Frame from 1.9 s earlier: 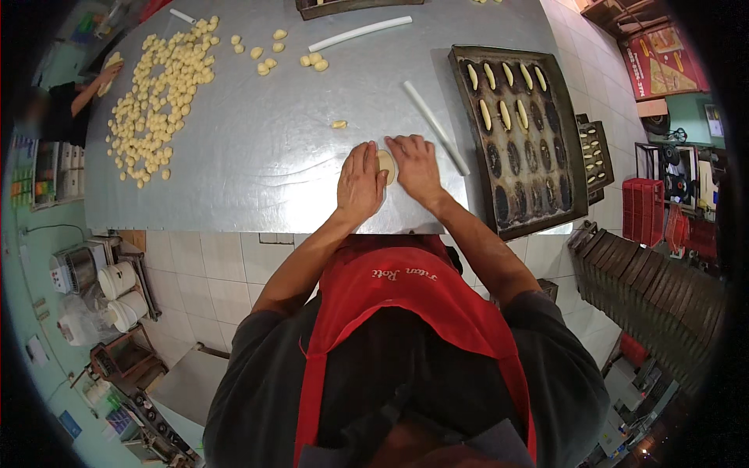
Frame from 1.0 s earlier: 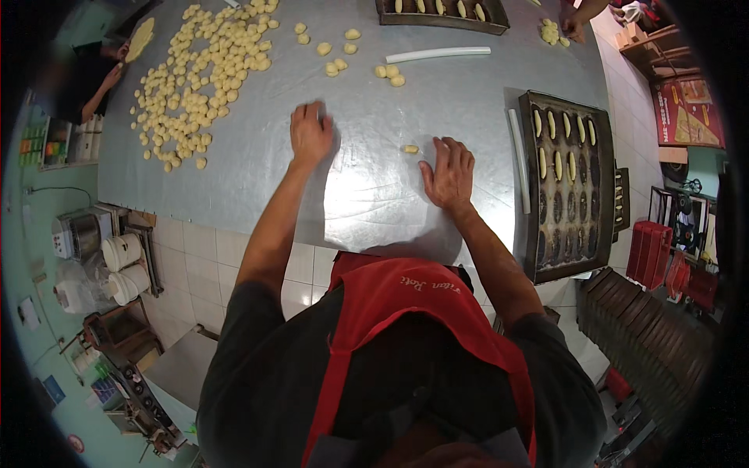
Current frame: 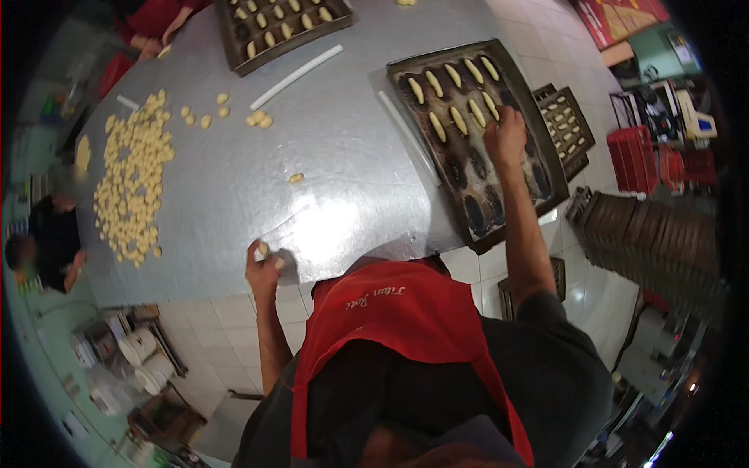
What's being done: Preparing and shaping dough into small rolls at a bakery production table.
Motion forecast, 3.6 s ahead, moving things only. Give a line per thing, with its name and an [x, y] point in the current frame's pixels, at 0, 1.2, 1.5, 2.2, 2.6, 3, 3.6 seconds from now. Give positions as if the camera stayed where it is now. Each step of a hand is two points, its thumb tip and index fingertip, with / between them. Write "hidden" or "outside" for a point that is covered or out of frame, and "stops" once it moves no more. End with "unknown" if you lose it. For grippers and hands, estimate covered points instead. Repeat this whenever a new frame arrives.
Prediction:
white rolling pin: [408, 137] [380, 190] [374, 152] [374, 152] [374, 152] [374, 152] [371, 178]
dough piece: [262, 249] [348, 206] [350, 211] [352, 218] [353, 222] [555, 82] [510, 102]
dough piece: [279, 263] [278, 215] stops
dough piece: [252, 121] [252, 121] [252, 121] [252, 121] [218, 188] [246, 236] [345, 209]
left hand: [272, 256]/[257, 240] [363, 242]/[359, 217] [358, 241]/[351, 215] [259, 123]/[254, 117] [224, 187]/[219, 188] [242, 233]/[240, 227] [350, 230]/[349, 203]
right hand: [497, 117]/[500, 105] [386, 193]/[386, 180] [372, 230]/[360, 214] [327, 184]/[333, 163] [377, 224]/[370, 212] [544, 88]/[554, 87] [378, 186]/[375, 171]

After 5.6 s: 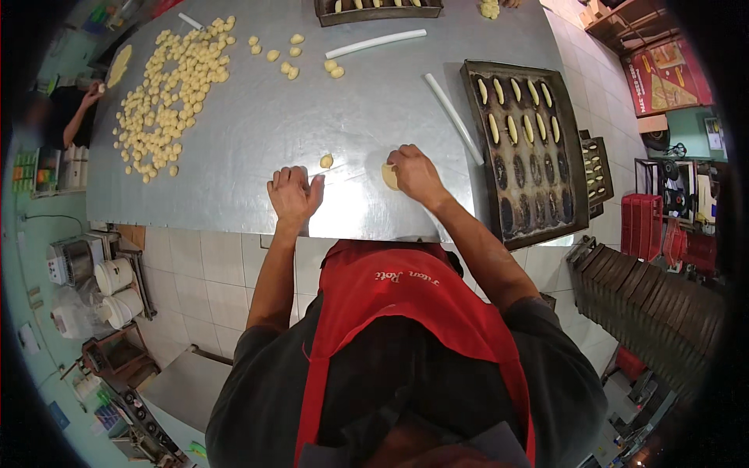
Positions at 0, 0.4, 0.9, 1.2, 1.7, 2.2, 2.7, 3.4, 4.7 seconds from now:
white rolling pin: [455, 117] [455, 117] [455, 117] [455, 117] [455, 117] [441, 122] [405, 164] [458, 130] [458, 130]
small dough scrap: [281, 180] [281, 180] [281, 180] [281, 180] [281, 180] [281, 180] [281, 180] [343, 176] hidden
dough piece: [390, 175] [391, 181] [387, 185] [385, 187] [529, 167] [501, 171] stops
dough piece: [293, 73] [293, 73] [293, 73] [284, 74] [283, 91] [404, 175] [398, 174] [394, 183] hidden
left hand: [314, 173]/[304, 173] [284, 153]/[279, 165] [282, 125]/[274, 117] [291, 77]/[282, 79] [289, 94]/[280, 88] [399, 173]/[398, 163] [380, 150]/[378, 118] [349, 177]/[342, 168] [301, 141]/[300, 133]
right hand: [399, 169]/[392, 159] [377, 146]/[380, 124] [364, 152]/[381, 121] [388, 204]/[397, 171] [512, 175]/[522, 168] [439, 132]/[447, 117] [410, 163]/[414, 142] [398, 181]/[394, 172] [369, 200]/[383, 165]

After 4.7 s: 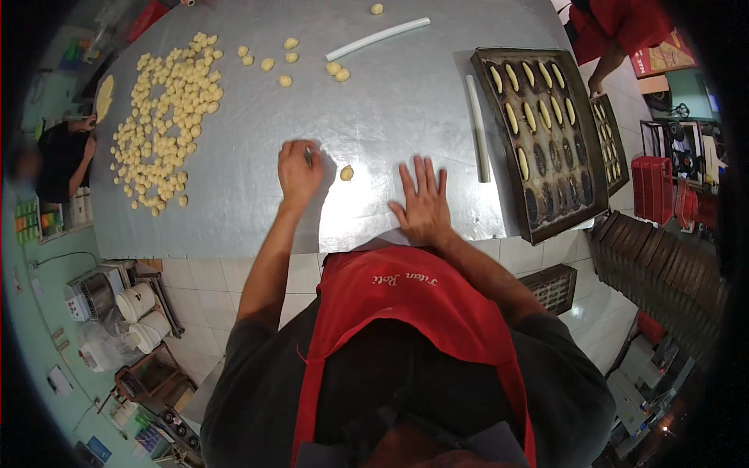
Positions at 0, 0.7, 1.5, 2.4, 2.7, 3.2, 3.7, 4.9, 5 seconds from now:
white rolling pin: [479, 128] [479, 128] [460, 171] [487, 136] [487, 136] [487, 136] [487, 136] [429, 169] [430, 194]
dough piece: hidden [450, 162] [541, 157] stops
dough piece: [342, 75] [275, 121] [429, 174] [428, 188] [443, 178] [469, 162] [492, 147] [557, 153] [557, 153]
dough piece: [334, 68] [334, 68] [334, 68] [334, 68] [334, 68] [334, 68] [356, 152] [419, 172] [419, 176]
left hand: [314, 153]/[311, 144] [275, 119]/[271, 114] [419, 196]/[426, 170] [422, 199]/[419, 174] [407, 194]/[406, 188] [338, 85]/[334, 80] [358, 154]/[352, 148] [401, 157]/[391, 123] [410, 195]/[405, 161]
right hand: [393, 205]/[404, 168] [466, 178]/[467, 168] [459, 169]/[460, 154] [436, 197]/[427, 175] [407, 173]/[407, 165] [398, 155]/[415, 128] [501, 160]/[505, 152] [424, 170]/[424, 150] [430, 196]/[434, 178]

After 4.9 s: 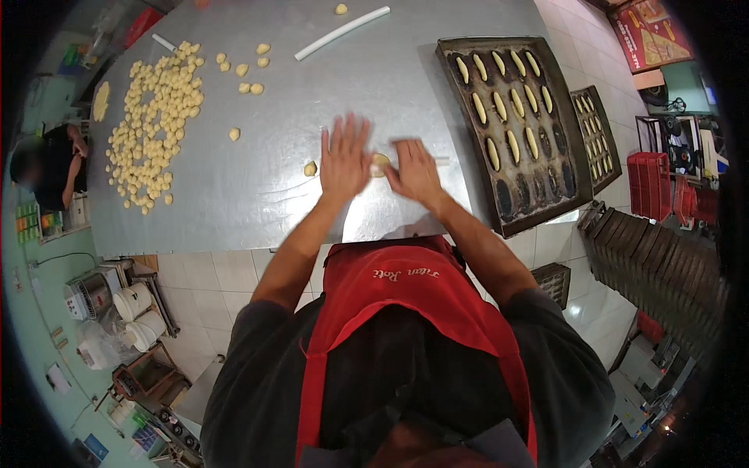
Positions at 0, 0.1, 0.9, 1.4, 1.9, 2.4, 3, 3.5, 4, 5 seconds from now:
white rolling pin: [392, 163] [394, 187] [415, 151] [415, 151] [415, 151] [415, 151] [415, 151] [415, 151] [415, 151] [424, 157]
dough piece: [378, 165] [380, 169] [373, 182] [374, 183] [375, 184] [387, 186] [397, 185] [430, 170] [467, 154] [548, 141]
dough piece: [243, 88] [243, 88] [243, 88] [243, 88] [293, 139] [318, 171] [328, 176] [329, 178] [315, 171] [377, 167]
left hand: [367, 152]/[355, 119] [377, 189]/[371, 155] [375, 202]/[374, 186] [248, 95]/[247, 82] [297, 137]/[294, 133] [321, 166]/[321, 159] [334, 175]/[332, 167] [337, 178]/[333, 168] [315, 169]/[307, 155] [379, 193]/[380, 168]
right hand: [389, 164]/[388, 144] [397, 190]/[400, 172] [377, 162]/[373, 143] [353, 156]/[359, 127] [390, 196]/[387, 175] [400, 188]/[397, 181] [406, 192]/[401, 177] [375, 183]/[382, 149] [473, 158]/[472, 151] [427, 162]/[433, 146]

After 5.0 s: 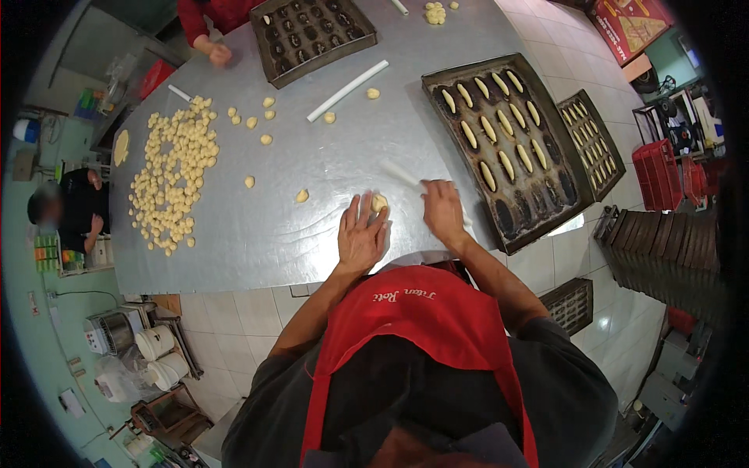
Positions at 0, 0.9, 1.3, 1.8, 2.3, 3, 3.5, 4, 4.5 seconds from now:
white rolling pin: [421, 188] [433, 148] [433, 148] [433, 148] [433, 148] [448, 147] [369, 190] [409, 164] [409, 164]
dough piece: [379, 202] [381, 202] [406, 186] [436, 167] [467, 148] [552, 147] stops
dough piece: [266, 139] [266, 139] [266, 139] [266, 139] [313, 193] [378, 197] [372, 199] [380, 202] hidden
left hand: [384, 227]/[383, 204] [377, 205]/[370, 183] [365, 224]/[363, 212] [276, 147]/[266, 133] [318, 194]/[311, 191] [377, 203]/[376, 186] [356, 172]/[340, 146] [379, 206]/[371, 184] [351, 220]/[347, 209]
right hand: [427, 193]/[431, 177] [393, 196]/[386, 178] [365, 198]/[361, 179] [356, 198]/[363, 172] [476, 155]/[478, 149] [435, 152]/[436, 134] [381, 189]/[379, 168] [397, 193]/[391, 174] [357, 196]/[356, 174]

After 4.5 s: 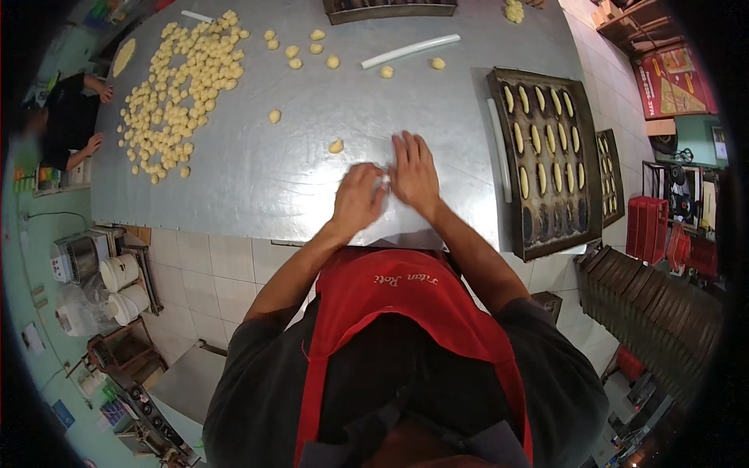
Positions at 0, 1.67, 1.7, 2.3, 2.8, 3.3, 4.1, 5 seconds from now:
white rolling pin: [501, 150] [444, 190] [442, 190] [469, 164] [500, 157] [500, 157] [500, 157] [424, 188]
dough piece: [291, 50] [427, 179] [425, 181] [420, 181] [410, 191] [472, 201] [546, 216] [547, 218]
dough piece: [317, 35] [317, 35] [317, 35] [317, 35] [317, 35] [317, 35] [356, 163] [420, 177]
left hand: [382, 187]/[380, 174] [412, 189]/[417, 160] [414, 182]/[415, 149] [414, 206]/[419, 186] [409, 212]/[414, 196] [304, 48]/[296, 37] [355, 166]/[356, 155] [411, 173]/[407, 139]
right hand: [391, 162]/[394, 139] [444, 186]/[446, 168] [434, 194]/[433, 175] [451, 179]/[454, 162] [414, 173]/[411, 158] [395, 171]/[413, 143] [545, 227]/[554, 217] [428, 185]/[437, 160]

